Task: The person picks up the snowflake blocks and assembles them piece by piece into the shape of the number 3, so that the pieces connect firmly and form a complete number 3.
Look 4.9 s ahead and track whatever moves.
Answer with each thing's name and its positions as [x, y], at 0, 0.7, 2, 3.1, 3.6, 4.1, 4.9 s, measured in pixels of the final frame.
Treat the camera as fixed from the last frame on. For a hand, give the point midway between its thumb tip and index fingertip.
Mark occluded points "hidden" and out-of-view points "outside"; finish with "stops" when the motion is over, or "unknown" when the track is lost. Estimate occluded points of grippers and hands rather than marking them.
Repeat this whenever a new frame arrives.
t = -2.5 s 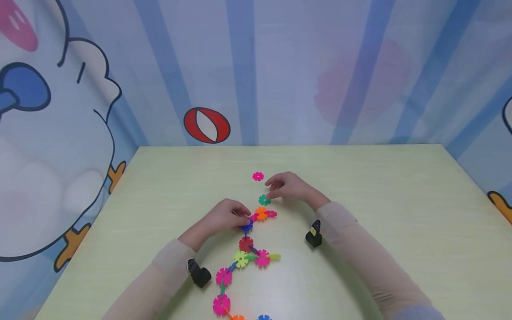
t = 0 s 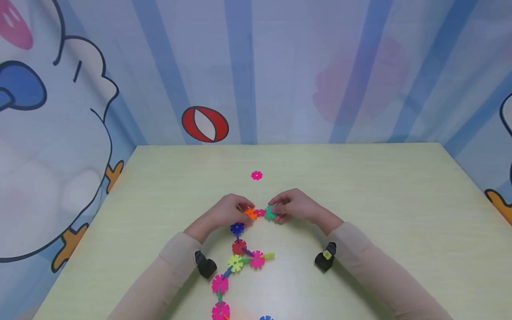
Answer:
pink snowflake block: [257, 175] [257, 175] [257, 175] [257, 175] [256, 175] [262, 177] [276, 209]
right hand: [270, 204] [268, 205] [267, 207] [261, 179] [253, 172] [260, 177] [275, 204]

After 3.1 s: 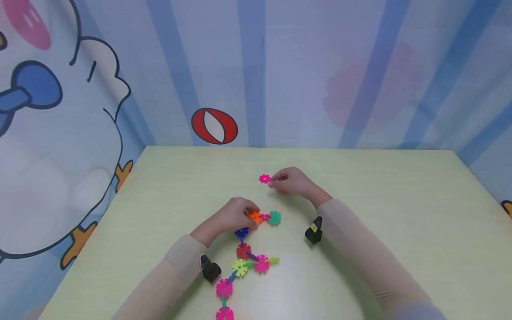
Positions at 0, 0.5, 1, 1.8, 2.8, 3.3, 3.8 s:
pink snowflake block: [265, 179] [264, 178] [270, 180] [284, 213] [281, 223] stops
left hand: [259, 214] [257, 215] [257, 214] [271, 213] stops
right hand: [269, 182] [261, 175] [267, 180] [282, 208] [282, 222] stops

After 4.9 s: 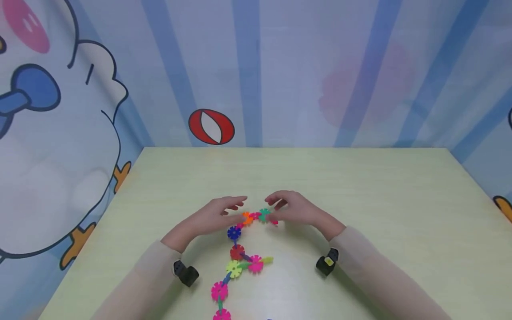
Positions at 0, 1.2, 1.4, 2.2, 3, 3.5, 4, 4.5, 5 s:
multicolored snowflake block chain: [238, 252] [238, 252] [240, 251] [267, 229] [292, 226] [305, 232] stops
green snowflake block: [265, 215] [268, 219] [269, 219] [311, 227] [323, 266] [312, 282] [306, 286] stops
pink snowflake block: [274, 221] [274, 221] [278, 222] [313, 237] [312, 271] [299, 280] [293, 283] stops
left hand: [247, 205] [218, 292] [220, 291] [224, 236] [249, 189] [277, 181] [278, 177] [255, 189] [263, 217]
right hand: [264, 206] [244, 216] [248, 216] [290, 210] [317, 234] [322, 253] [326, 255] [321, 233] [314, 240]

